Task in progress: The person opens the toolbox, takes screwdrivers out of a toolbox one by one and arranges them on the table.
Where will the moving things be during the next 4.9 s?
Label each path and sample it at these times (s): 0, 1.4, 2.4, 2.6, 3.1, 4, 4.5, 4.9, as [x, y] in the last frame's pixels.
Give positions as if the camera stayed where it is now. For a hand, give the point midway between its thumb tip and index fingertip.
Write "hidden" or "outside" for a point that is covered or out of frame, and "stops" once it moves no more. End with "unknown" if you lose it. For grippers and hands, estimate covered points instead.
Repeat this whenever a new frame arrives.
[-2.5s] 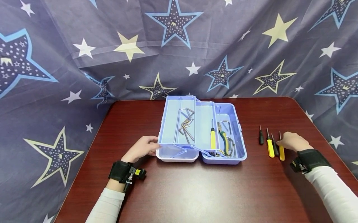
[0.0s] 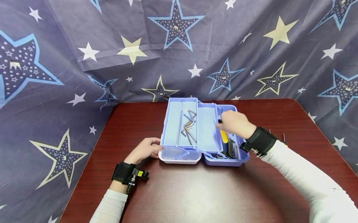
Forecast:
blue and white toolbox with pink handle: [204, 134] [204, 134] [204, 133] [204, 132] [204, 132] [208, 129] [212, 128] [218, 127]
yellow-handled screwdriver: [223, 131] [254, 144] stops
left hand: [157, 144] [157, 144] [156, 143] [156, 140] [156, 136] [163, 125] [171, 120] [183, 115]
right hand: [215, 127] [245, 141] [243, 139] [242, 138] [240, 138] [240, 137] [241, 139] [243, 140]

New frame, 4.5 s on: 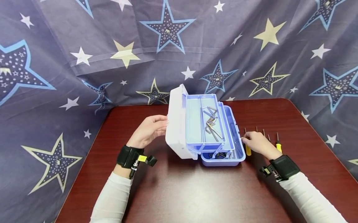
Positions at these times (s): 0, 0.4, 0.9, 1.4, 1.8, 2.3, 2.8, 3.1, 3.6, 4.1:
blue and white toolbox with pink handle: [206, 129] [211, 128] [216, 128] [213, 130] [211, 132] stops
left hand: [164, 122] [176, 117] [200, 115] [219, 124] [225, 131] [222, 126] [193, 107] [172, 110] [156, 121] [154, 121]
right hand: [235, 139] [237, 140] [238, 141] [233, 143] [231, 145] [227, 143] [221, 141] [220, 140] [228, 140] [231, 130]

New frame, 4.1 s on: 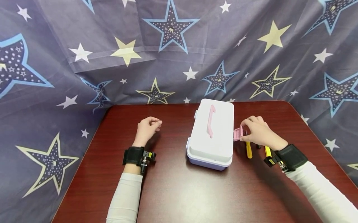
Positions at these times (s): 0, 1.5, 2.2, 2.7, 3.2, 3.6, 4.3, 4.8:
left hand: [155, 121] [186, 132] stops
right hand: [233, 132] [226, 133] [227, 133] [226, 133] [226, 132] [226, 133] [227, 133] [228, 130]

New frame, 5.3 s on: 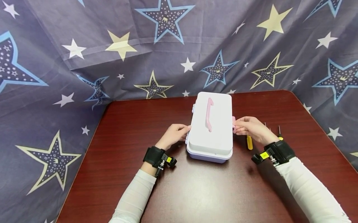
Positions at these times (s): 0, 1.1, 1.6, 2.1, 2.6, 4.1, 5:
blue and white toolbox with pink handle: [210, 127] [210, 127] [209, 128] [209, 128] [209, 128] [200, 139] hidden
left hand: [185, 128] [184, 128] [182, 127] [181, 130] [189, 146] [163, 149] unknown
right hand: [227, 123] [224, 126] [224, 125] [226, 101] [217, 97] [226, 145] unknown

